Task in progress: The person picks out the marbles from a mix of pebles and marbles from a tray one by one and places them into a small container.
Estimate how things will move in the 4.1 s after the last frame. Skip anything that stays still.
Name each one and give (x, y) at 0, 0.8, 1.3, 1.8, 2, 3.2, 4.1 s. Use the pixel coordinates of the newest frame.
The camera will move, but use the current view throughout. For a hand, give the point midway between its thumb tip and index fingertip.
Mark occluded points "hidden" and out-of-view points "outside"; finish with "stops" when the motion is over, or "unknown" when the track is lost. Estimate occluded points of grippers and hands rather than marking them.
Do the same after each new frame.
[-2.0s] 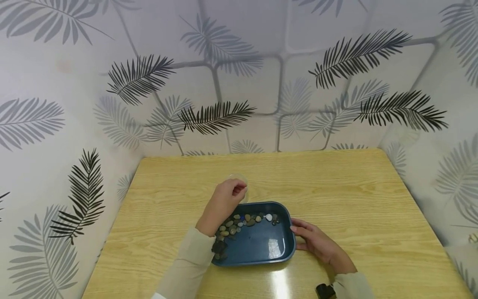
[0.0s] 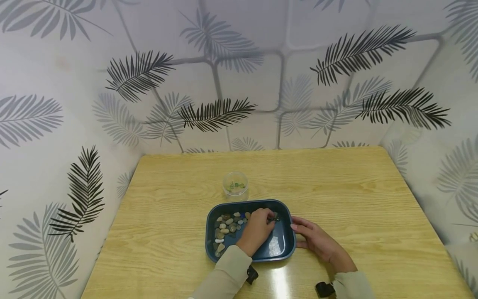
left hand: (273, 213) (274, 215) (276, 218) (279, 220) (278, 220) (236, 188) (232, 184)

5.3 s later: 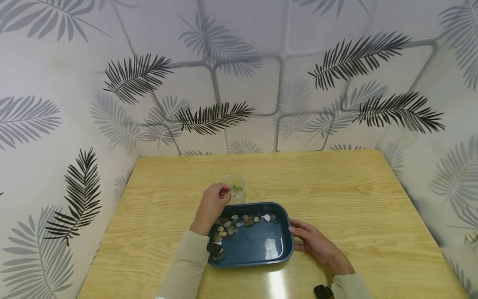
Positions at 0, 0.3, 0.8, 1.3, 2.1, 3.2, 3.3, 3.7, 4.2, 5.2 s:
dark green glass marble: (276, 222) (276, 222) (276, 222) (276, 222) hidden hidden hidden hidden hidden (245, 196)
left hand: (234, 188) (240, 190) (256, 199) (270, 208) (274, 213) (277, 218) (277, 218) (278, 220) (278, 218) (247, 195)

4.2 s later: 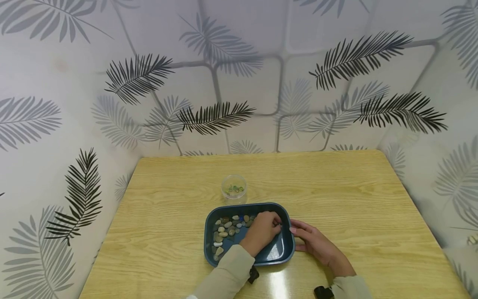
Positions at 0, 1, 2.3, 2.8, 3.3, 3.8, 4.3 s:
dark green glass marble: hidden (247, 197) (234, 190) (232, 192) hidden hidden hidden
left hand: (279, 218) (248, 195) (236, 188) (234, 190) (234, 190) (234, 190) (233, 194)

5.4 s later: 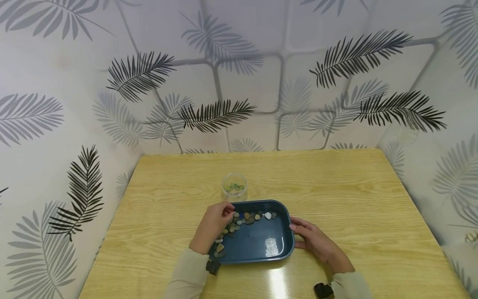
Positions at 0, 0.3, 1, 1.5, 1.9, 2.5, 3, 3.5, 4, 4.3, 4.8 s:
blue glass marble: (241, 216) (241, 216) hidden hidden hidden hidden (235, 209) (226, 194) (225, 187) (229, 188) (232, 190)
left hand: (236, 206) (240, 208) (245, 211) (244, 212) (245, 213) (246, 213) (237, 204) (228, 193) (229, 185) (233, 186) (234, 187)

